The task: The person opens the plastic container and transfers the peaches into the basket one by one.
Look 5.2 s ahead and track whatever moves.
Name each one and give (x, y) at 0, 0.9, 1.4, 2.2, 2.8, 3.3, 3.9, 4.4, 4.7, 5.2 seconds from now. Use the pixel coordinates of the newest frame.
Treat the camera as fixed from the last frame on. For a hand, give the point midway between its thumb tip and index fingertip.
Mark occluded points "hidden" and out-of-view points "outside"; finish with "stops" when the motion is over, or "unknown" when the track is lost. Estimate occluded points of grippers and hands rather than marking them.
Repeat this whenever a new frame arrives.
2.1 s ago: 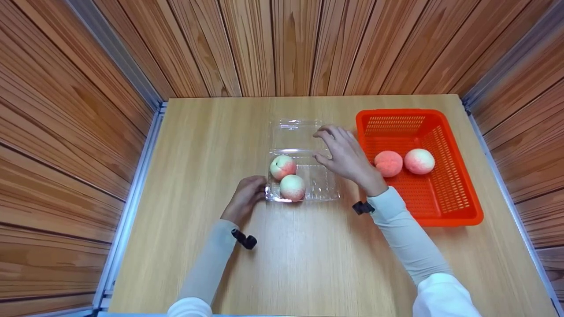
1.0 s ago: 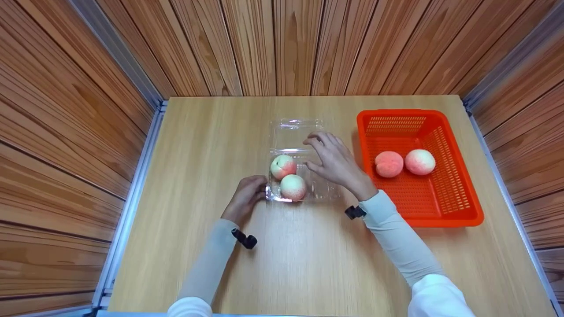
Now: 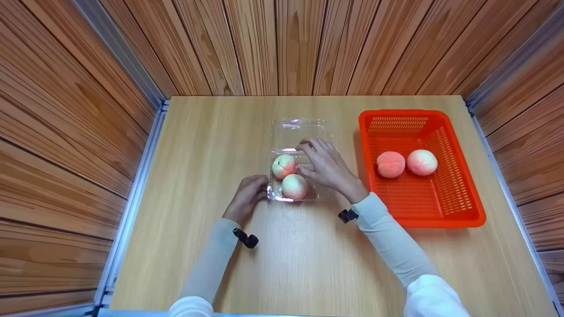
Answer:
right hand: (301, 159) (295, 164) (291, 164) (286, 164) (283, 164) (282, 166) (281, 168) stops

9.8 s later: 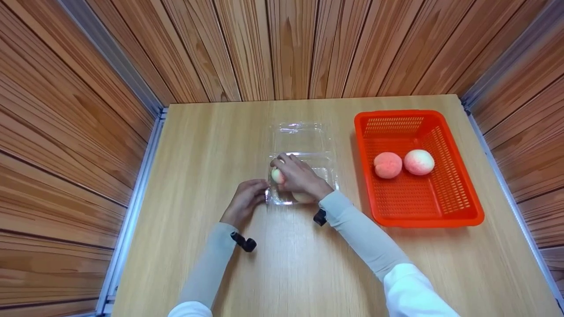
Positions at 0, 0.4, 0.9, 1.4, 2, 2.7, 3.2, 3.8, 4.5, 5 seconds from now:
pale yellow and pink peach: (283, 174) (283, 174) (283, 174) (284, 173) (284, 172) (285, 171) (287, 170) (289, 168) (295, 165) (298, 163)
right hand: (280, 178) (280, 177) (279, 177) (279, 177) (279, 175) (282, 175) (284, 172) (286, 170) (291, 168) (294, 166)

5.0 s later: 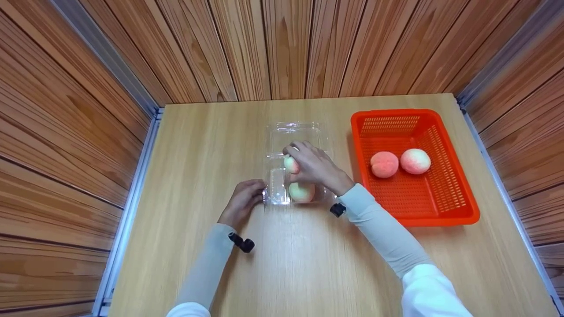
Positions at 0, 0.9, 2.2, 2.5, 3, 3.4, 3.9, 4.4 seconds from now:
pale yellow and pink peach: (294, 163) (299, 158) (305, 153) (308, 152) (311, 149) (314, 147) (318, 146) (324, 144)
right hand: (290, 166) (293, 163) (301, 157) (304, 154) (306, 153) (310, 151) (314, 149) (320, 147)

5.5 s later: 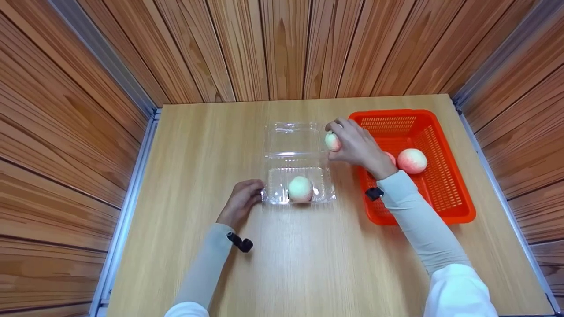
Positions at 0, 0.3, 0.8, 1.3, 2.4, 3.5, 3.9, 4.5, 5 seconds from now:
pale yellow and pink peach: (336, 141) (338, 140) (344, 137) (348, 137) (356, 133) (363, 131) (366, 131) (369, 130) (372, 132)
right hand: (331, 142) (334, 142) (342, 140) (345, 139) (354, 135) (361, 134) (364, 134) (367, 133) (370, 135)

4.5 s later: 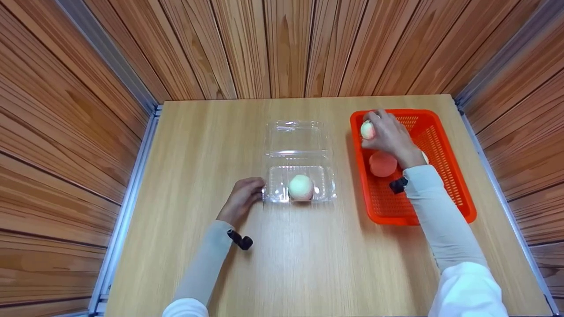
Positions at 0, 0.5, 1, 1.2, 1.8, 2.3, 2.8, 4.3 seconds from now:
pale yellow and pink peach: (371, 129) (374, 131) (372, 133) (372, 134) (372, 135) (371, 138) stops

